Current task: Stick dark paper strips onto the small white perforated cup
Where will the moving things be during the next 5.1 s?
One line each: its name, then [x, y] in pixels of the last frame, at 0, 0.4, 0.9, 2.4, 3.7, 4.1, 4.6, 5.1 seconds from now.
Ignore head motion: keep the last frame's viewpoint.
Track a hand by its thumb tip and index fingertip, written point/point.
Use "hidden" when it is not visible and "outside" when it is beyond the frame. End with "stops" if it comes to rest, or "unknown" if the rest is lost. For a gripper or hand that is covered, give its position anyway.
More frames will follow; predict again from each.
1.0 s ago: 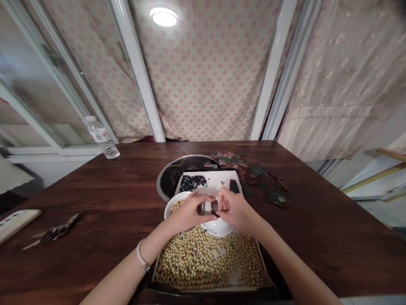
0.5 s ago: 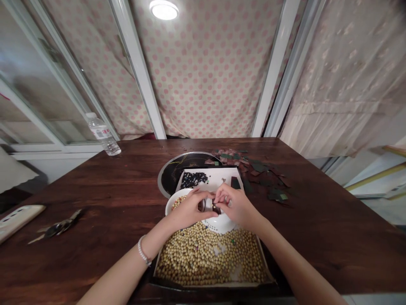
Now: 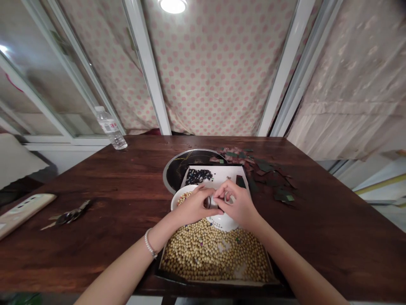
right hand: [217, 201]/[218, 199] [221, 203]/[223, 202] [226, 205]/[227, 203] [226, 206]/[228, 208] [227, 208]/[232, 206] [225, 200]/[231, 200] [227, 204]/[230, 203] [228, 205]/[229, 205]

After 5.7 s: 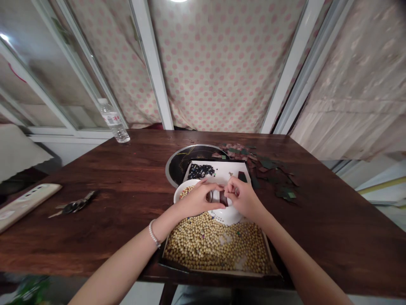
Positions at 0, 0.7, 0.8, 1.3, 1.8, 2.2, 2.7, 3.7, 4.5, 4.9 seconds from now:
dark brown paper strip: [223, 198] [223, 198] [223, 198] [224, 195] [222, 193] [225, 194] [220, 190] stops
left hand: [225, 210]/[226, 195] [225, 210]/[225, 195] [225, 211]/[225, 195] [225, 206]/[218, 201] [223, 203]/[225, 185] [199, 172]/[205, 160] [134, 153]/[141, 145] [193, 233]/[203, 188] [205, 221]/[216, 177] [225, 215]/[228, 179]
right hand: [231, 196]/[232, 196] [230, 197]/[230, 200] [230, 197]/[231, 199] [216, 195]/[223, 198] [226, 187]/[227, 183] [227, 192]/[228, 188] [198, 214]/[198, 220] [229, 215]/[216, 194] [244, 198]/[235, 189] [225, 249]/[229, 250]

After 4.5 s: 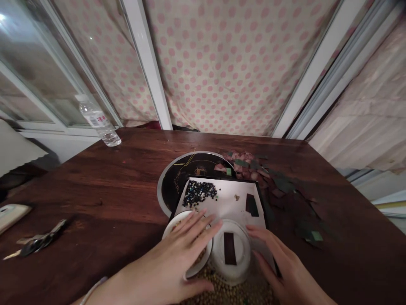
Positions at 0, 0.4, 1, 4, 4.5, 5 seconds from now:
dark brown paper strip: [230, 248] [230, 248] [234, 259] hidden hidden hidden
left hand: [205, 291]/[222, 225] [232, 278]/[238, 223] [233, 265]/[234, 227] unknown
right hand: [261, 257]/[248, 241] outside outside [252, 219]/[238, 212] [256, 210]/[239, 200] [252, 216]/[239, 207]

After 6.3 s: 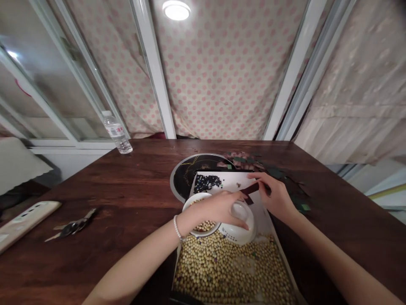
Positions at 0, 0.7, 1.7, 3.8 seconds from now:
dark brown paper strip: [251, 189] [237, 217] [237, 208] [236, 211]
left hand: [248, 232]/[249, 200] [233, 233]/[246, 199] [237, 221]/[240, 205] unknown
right hand: [260, 187]/[248, 178] [244, 201]/[234, 191] [240, 236]/[238, 231] [233, 241]/[230, 243]

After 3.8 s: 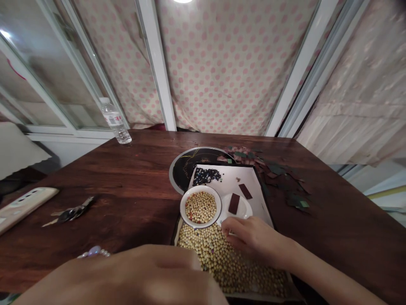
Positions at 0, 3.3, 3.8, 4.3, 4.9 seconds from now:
right hand: [230, 234]/[227, 236] [242, 205]/[240, 203] [240, 206]/[240, 202] [246, 201]/[243, 194] [240, 207]/[235, 203]

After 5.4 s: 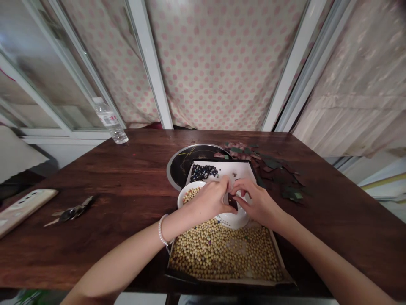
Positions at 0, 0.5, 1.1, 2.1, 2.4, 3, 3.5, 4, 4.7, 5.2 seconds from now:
left hand: [236, 210]/[230, 192] [235, 212]/[231, 191] [231, 213]/[229, 190] [232, 214]/[231, 194] [233, 215]/[230, 194] [233, 215]/[231, 195] [232, 217]/[231, 195] [229, 212]/[225, 202] [230, 215]/[230, 191] [230, 214]/[229, 191]
right hand: [238, 198]/[232, 194] [233, 203]/[227, 194] [235, 199]/[230, 193] [236, 195]/[233, 199] [236, 198]/[234, 203] [237, 200]/[233, 200] [234, 197]/[232, 198] [223, 199]/[224, 200] [248, 224]/[245, 233] [234, 229]/[235, 234]

